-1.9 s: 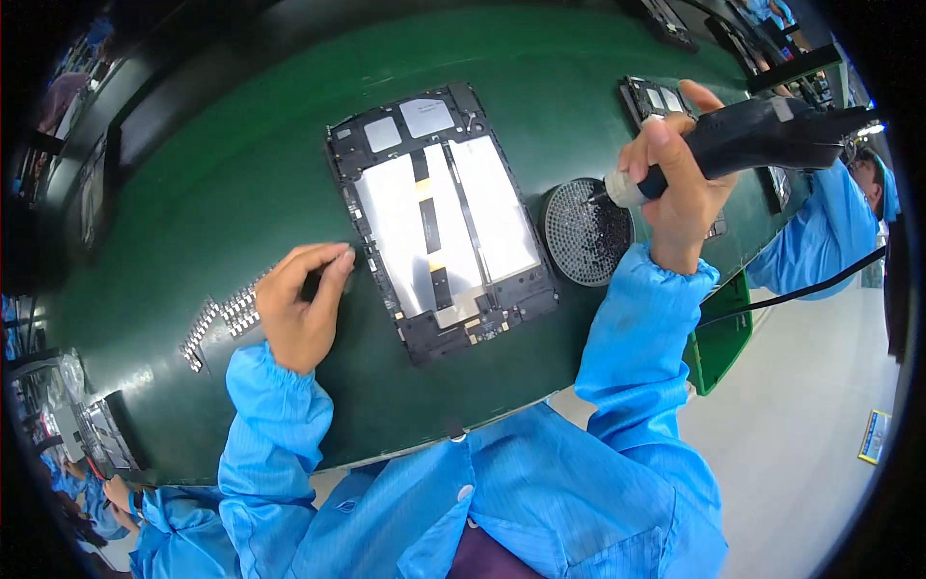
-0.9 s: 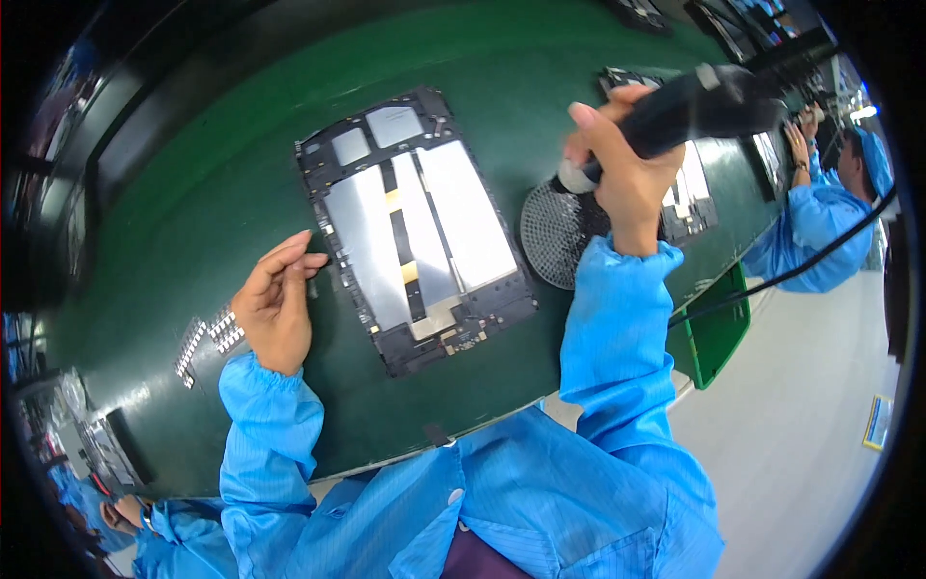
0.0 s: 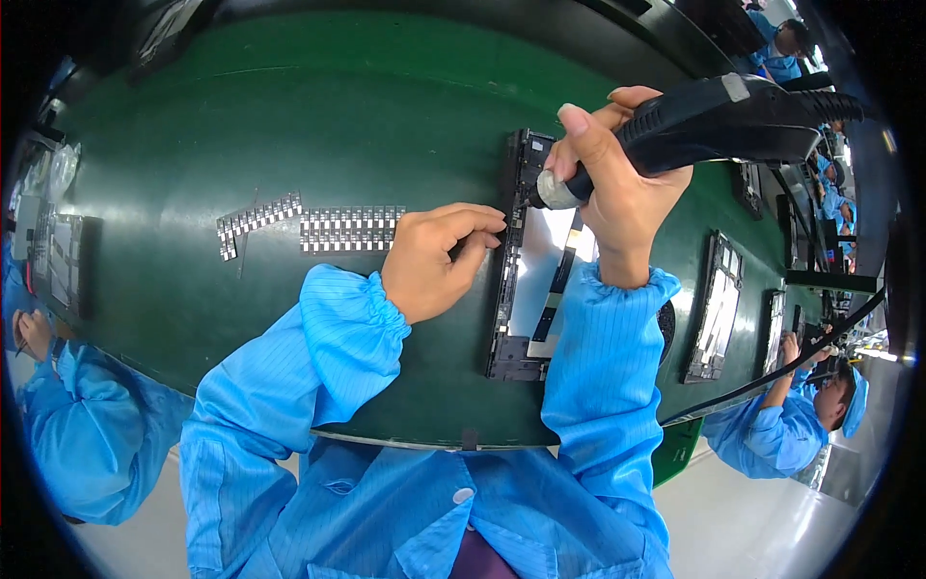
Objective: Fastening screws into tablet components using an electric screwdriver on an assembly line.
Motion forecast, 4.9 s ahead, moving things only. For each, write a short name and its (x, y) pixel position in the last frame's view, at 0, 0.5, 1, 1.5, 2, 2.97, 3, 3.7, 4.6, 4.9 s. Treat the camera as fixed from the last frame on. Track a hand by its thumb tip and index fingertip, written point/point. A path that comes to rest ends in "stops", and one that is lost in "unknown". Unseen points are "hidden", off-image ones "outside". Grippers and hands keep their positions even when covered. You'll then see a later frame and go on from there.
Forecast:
black electric screwdriver: (680, 130) (681, 131) (736, 188) (774, 321) (669, 289) (657, 455) (658, 452) (693, 414) (791, 380) (780, 342)
open tablet assembly: (546, 261) (546, 261) (546, 261) (556, 255) (566, 32) (528, 17) stops
open tablet assembly: hidden hidden hidden hidden (755, 341) (731, 329) (730, 325) (771, 296) (544, 299) (558, 303)
left hand: (476, 232)/(496, 225) (480, 234)/(499, 223) (475, 234)/(496, 225) (507, 370)/(539, 346) (532, 80)/(545, 60) (661, 392)/(692, 337) (660, 386)/(689, 336) (719, 271)/(728, 270) (462, 407)/(506, 373) (509, 400)/(556, 332)
right hand: (570, 112)/(608, 91) (558, 117)/(592, 101) (653, 139)/(696, 121) (719, 297)/(744, 269) (631, 381)/(646, 332) (644, 530)/(637, 490) (645, 529)/(638, 489) (658, 511)/(657, 476) (757, 407)/(773, 358) (749, 323)/(765, 301)

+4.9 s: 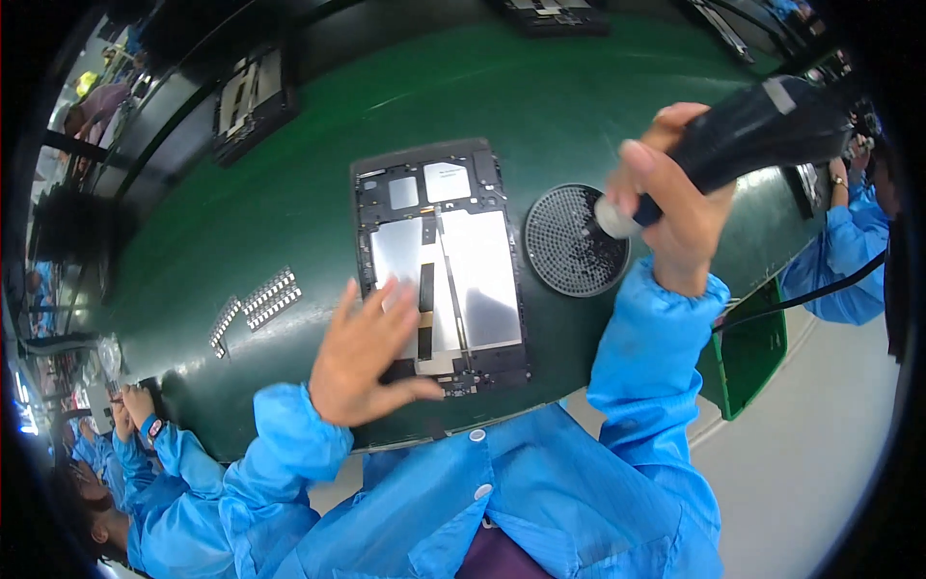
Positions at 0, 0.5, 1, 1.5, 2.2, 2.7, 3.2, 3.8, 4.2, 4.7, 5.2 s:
black electric screwdriver: (723, 142) (676, 111) (667, 105) (690, 139) (535, 180) (359, 130) (355, 147) (428, 157) (482, 163) (719, 157) (686, 131)
open tablet assembly: (438, 268) (450, 268) (461, 264) stops
wide strip of metal brackets: (271, 298) (271, 298) (271, 298) (271, 298) (271, 298) (271, 298) (271, 298) (298, 296) (315, 284) (298, 297) (288, 296)
left hand: (426, 379)/(415, 301) (409, 180)/(389, 125) (349, 138)/(349, 115) (353, 234)/(347, 223) (399, 246)/(391, 243) (392, 245)/(386, 248) (387, 247)/(386, 249) (290, 317)/(269, 296) (285, 297)/(277, 281) (313, 287)/(308, 287) (415, 264)/(408, 258)
right hand: (630, 151)/(655, 104) (571, 129)/(595, 109) (567, 129)/(592, 112) (597, 138)/(626, 110) (429, 200)/(468, 113) (299, 218)/(310, 180) (303, 233)/(312, 197) (341, 215)/(358, 163) (380, 213)/(400, 159) (624, 148)/(658, 121) (602, 131)/(624, 119)

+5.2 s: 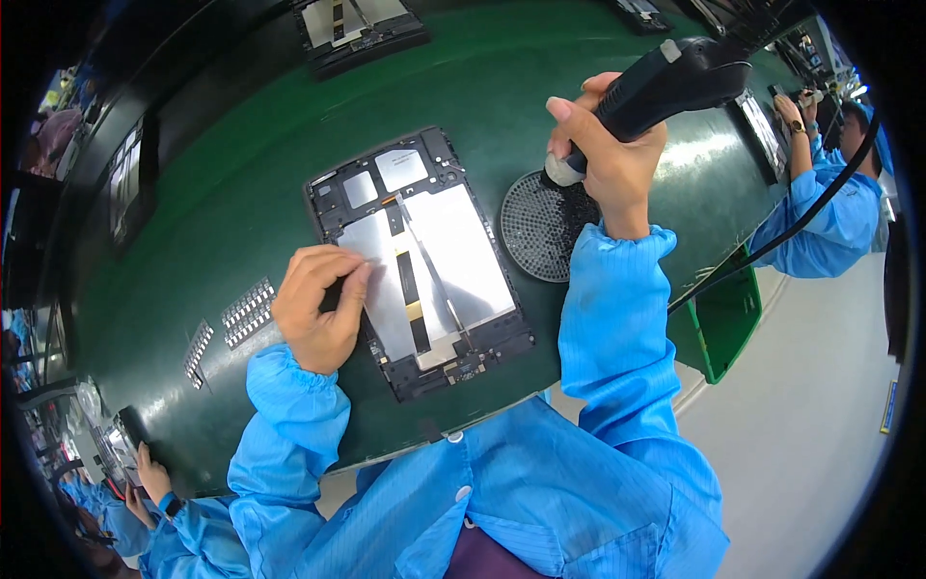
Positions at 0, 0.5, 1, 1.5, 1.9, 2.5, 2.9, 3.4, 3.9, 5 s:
black electric screwdriver: (651, 96) (650, 93) (649, 91) (647, 93) (496, 69) (340, 111) (347, 112) (328, 120) (373, 552) (857, 184)
open tablet assembly: (420, 263) (420, 263) (420, 263) (420, 263) (420, 263) (420, 263) (420, 263) (420, 263) (451, 237) (316, 43)
open tablet assembly: (359, 28) (359, 28) (359, 28) (359, 28) (359, 28) (359, 28) (359, 28) (359, 28) (359, 28) (229, 58)
left hand: (366, 269)/(357, 263) (306, 253)/(298, 242) (316, 263)/(310, 254) (320, 270)/(316, 260) (334, 248)/(328, 239) (306, 243)/(303, 231) (303, 241)/(304, 229) (298, 253)/(305, 233) (454, 370)/(449, 329) (204, 118)/(202, 87)

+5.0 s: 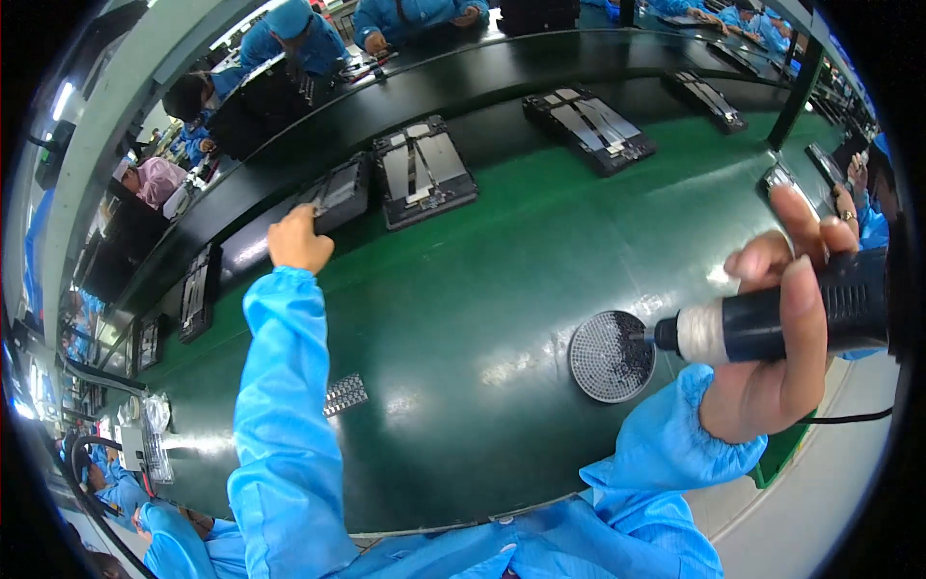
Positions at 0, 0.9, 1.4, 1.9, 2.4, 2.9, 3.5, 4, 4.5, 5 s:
black electric screwdriver: (781, 318) (699, 218) (684, 208) (679, 207) (675, 242) (519, 229) (473, 215) (458, 228) (482, 236) (485, 216)
open tablet assembly: (333, 198) (478, 348) (506, 341) (522, 329) stops
wide strip of metal brackets: (343, 395) (343, 395) (343, 395) (343, 395) (343, 395) (343, 395) (343, 395) (343, 395) (410, 374) (392, 356)
left hand: (312, 238)/(310, 211) (452, 362)/(423, 311) (487, 339)/(489, 326) (452, 336)/(444, 326) (455, 325)/(451, 322) (465, 314)/(454, 319) (470, 311)/(465, 317) (356, 342)/(353, 333) (394, 375)/(381, 358) (385, 365)/(378, 363)
right hand: (802, 288)/(816, 200) (633, 229)/(651, 216) (625, 224)/(643, 212) (629, 222)/(645, 207) (624, 244)/(639, 212) (447, 274)/(462, 228) (413, 271)/(423, 243) (403, 287)/(413, 257) (432, 294)/(441, 221) (419, 267)/(434, 229)

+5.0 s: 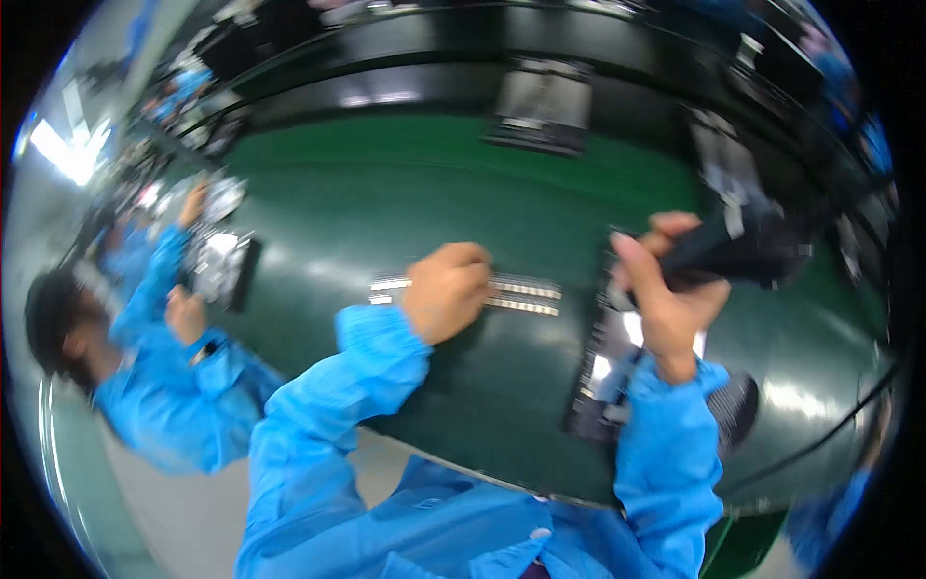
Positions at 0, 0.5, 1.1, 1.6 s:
black electric screwdriver: (723, 250) (849, 394) (833, 380) (833, 376)
wide strip of metal brackets: (518, 295) (627, 323) stops
left hand: (490, 290)/(485, 285) (586, 303)/(585, 296) (571, 285)/(570, 280) (579, 307)/(583, 299)
right hand: (628, 240)/(667, 217) (824, 366)/(841, 354) (801, 350)/(814, 348) (798, 348)/(810, 346)

